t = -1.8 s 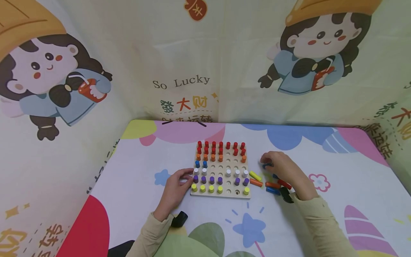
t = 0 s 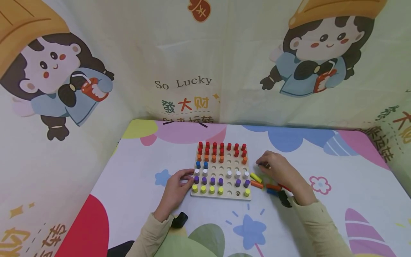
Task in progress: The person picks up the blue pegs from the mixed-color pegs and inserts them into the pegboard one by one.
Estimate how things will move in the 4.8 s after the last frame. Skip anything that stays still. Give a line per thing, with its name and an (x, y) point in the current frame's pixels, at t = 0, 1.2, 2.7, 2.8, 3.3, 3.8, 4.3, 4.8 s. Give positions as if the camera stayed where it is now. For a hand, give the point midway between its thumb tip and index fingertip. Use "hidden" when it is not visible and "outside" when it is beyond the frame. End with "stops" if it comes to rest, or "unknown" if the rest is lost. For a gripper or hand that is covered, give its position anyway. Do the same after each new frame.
blue peg: (263, 163) (258, 160) (238, 158) (237, 158) (230, 158) (225, 159) (221, 159) (217, 162)
right hand: (259, 168) (253, 165) (235, 163) (233, 162) (227, 162) (222, 162) (217, 163) (214, 163)

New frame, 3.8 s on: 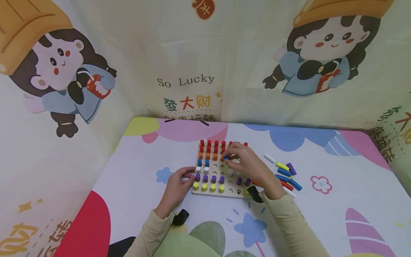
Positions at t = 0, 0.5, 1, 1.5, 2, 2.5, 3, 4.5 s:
blue peg: (227, 158) (223, 159) (219, 161) (217, 162) stops
right hand: (224, 162) (220, 162) (216, 162) (214, 164) (214, 166) (213, 165) (213, 167) (220, 167)

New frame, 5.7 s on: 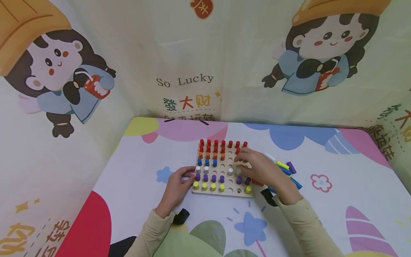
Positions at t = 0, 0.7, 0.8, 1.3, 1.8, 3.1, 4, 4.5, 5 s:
blue peg: (281, 176) (281, 176) (281, 176) (281, 176) (281, 176) (280, 175) (279, 171) (274, 169) (265, 167)
right hand: (236, 169) (250, 170) (252, 171) (261, 173) (269, 176) (278, 178) (276, 176) (271, 173) (263, 172)

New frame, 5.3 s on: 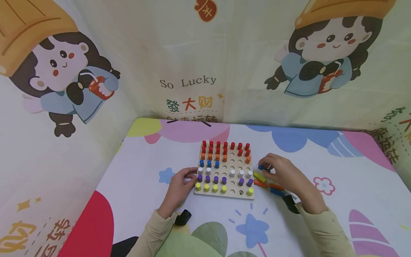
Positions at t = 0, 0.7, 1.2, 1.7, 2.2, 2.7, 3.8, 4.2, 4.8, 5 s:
blue peg: (263, 168) (255, 164) (249, 163) (245, 162) (239, 160) (233, 160) (226, 162) (225, 163) stops
right hand: (261, 172) (254, 169) (248, 167) (244, 165) (239, 163) (232, 163) (225, 165) (224, 166) stops

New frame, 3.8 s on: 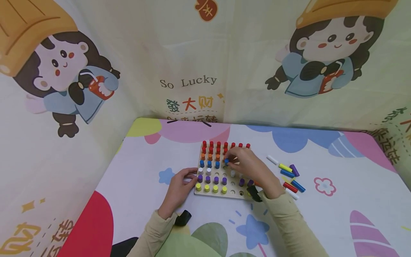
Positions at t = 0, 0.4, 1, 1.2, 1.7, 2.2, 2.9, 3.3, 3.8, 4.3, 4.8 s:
right hand: (226, 165) (224, 166) (224, 168) (224, 169) (224, 169) (228, 167) (239, 167) (247, 167) (256, 167) (265, 170) (272, 176)

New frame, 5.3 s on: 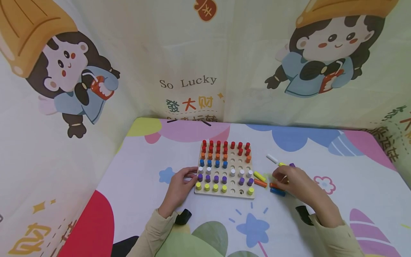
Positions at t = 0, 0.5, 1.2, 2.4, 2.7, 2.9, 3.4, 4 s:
blue peg: (277, 191) (277, 191) (275, 192) (273, 190) (271, 184) (269, 182) (266, 177) (259, 172)
right hand: (274, 184) (273, 191) (273, 195) (271, 194) (270, 188) (269, 186) (265, 183) (258, 177)

